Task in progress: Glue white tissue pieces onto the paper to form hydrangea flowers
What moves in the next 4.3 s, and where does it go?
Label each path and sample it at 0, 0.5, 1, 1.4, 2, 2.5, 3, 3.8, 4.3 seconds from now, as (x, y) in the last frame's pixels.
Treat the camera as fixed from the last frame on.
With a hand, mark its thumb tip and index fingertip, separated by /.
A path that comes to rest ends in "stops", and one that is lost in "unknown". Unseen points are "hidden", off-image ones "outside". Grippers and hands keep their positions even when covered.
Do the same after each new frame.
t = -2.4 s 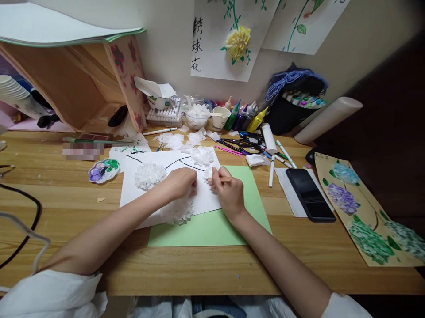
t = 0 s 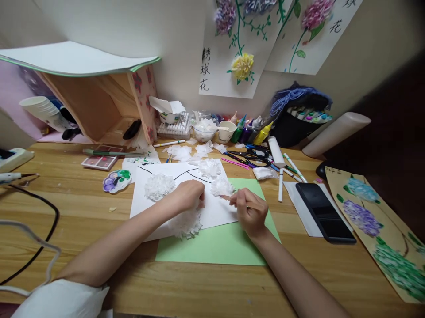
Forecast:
wooden craft stick: (238, 201) (250, 204) (263, 208) (240, 202) (239, 197) (243, 206) (241, 203) (238, 201) (233, 197)
small white tissue piece: hidden (193, 152) (224, 199) (221, 195) stops
left hand: (199, 205)/(201, 203) (191, 161)/(192, 160) (222, 203)/(222, 205) (216, 194)/(215, 197) (206, 202)/(202, 199) stops
right hand: (238, 192)/(233, 205) (246, 193)/(237, 203) (257, 196)/(247, 208) (233, 194)/(234, 207) (230, 188)/(232, 202) (239, 195)/(238, 211) (237, 194)/(235, 209) (230, 191)/(231, 205) (224, 188)/(226, 200)

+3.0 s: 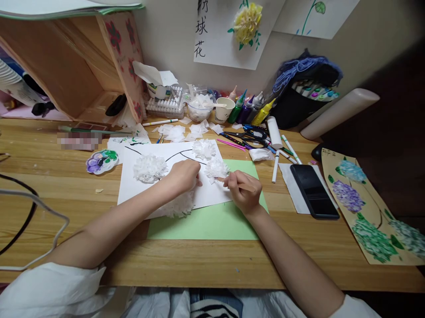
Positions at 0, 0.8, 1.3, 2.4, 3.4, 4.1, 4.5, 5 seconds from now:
wooden craft stick: (235, 183) (232, 181) (227, 177) (235, 183) (233, 180) (235, 178) (254, 171) (255, 165)
left hand: (199, 183)/(194, 180) (198, 183)/(195, 181) (198, 182)/(195, 182) (198, 183)/(194, 181) (198, 182)/(195, 181) (198, 182)/(194, 182) (188, 163)/(187, 165) (167, 137)/(170, 134)
right hand: (231, 174)/(228, 190) (224, 172)/(225, 186) (218, 168)/(219, 181) (231, 172)/(229, 187) (226, 171)/(225, 185) (231, 168)/(226, 181) (261, 160)/(244, 170) (266, 153)/(252, 162)

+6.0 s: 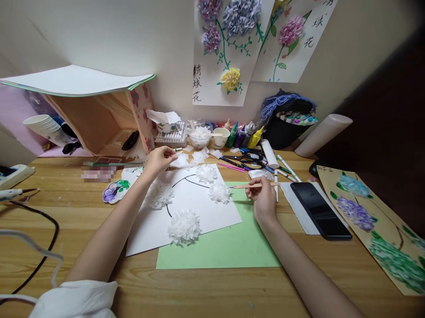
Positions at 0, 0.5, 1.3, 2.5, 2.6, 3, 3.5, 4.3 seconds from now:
wooden craft stick: (254, 185) (262, 182) (243, 193) (240, 208) (239, 206) (240, 205) (244, 206) (253, 202)
small white tissue piece: (177, 153) (193, 159) (225, 191) (223, 202) (221, 202) (223, 200) stops
left hand: (179, 157)/(175, 155) (196, 163)/(193, 166) (226, 191)/(221, 193) (219, 201)/(212, 203) (217, 203)/(212, 203) (211, 210)/(206, 209) stops
right hand: (263, 175)/(253, 184) (262, 173)/(251, 176) (230, 191)/(236, 192) (233, 199)/(232, 212) (232, 199)/(231, 211) (232, 195)/(231, 208) (239, 194)/(235, 208) (255, 188)/(243, 204)

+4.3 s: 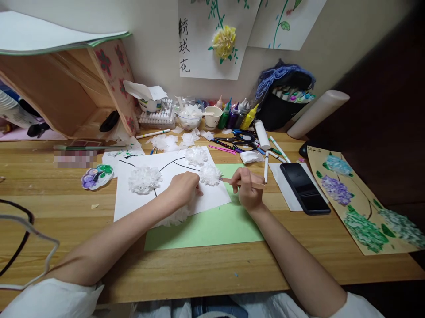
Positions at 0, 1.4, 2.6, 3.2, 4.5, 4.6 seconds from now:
white paper with tissue flowers and drawn branches: (169, 185) (178, 196) (147, 152) (150, 163) (198, 150) (196, 150)
wooden craft stick: (242, 184) (220, 163) hidden (262, 155) (276, 167) (275, 169)
left hand: (198, 193)/(195, 193) (174, 159)/(174, 158) (117, 114)/(115, 120) (139, 127)/(138, 131) (104, 120)/(128, 133) (111, 131)/(135, 143)
right hand: (244, 169)/(232, 186) (215, 161)/(211, 163) (207, 146)/(212, 139) (252, 150)/(245, 151) (259, 161)/(256, 156) (258, 162)/(254, 156)

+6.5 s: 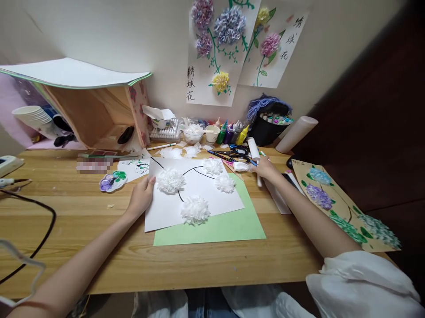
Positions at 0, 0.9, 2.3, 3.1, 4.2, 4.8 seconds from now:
white marker with black tip: (259, 178) hidden hidden hidden (244, 157) (219, 174)

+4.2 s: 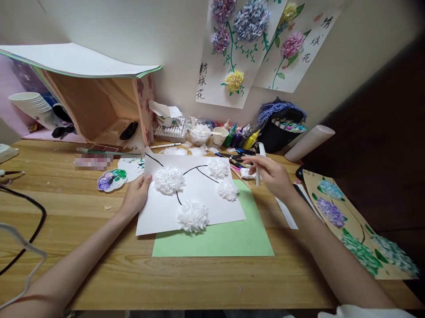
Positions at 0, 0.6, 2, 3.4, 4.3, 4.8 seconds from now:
white marker with black tip: (258, 165) (228, 181) (218, 190) (219, 185) (222, 184) (217, 183)
right hand: (256, 163)/(244, 154) (215, 175)/(208, 179) (210, 191)/(210, 190) (209, 184)/(209, 184) stops

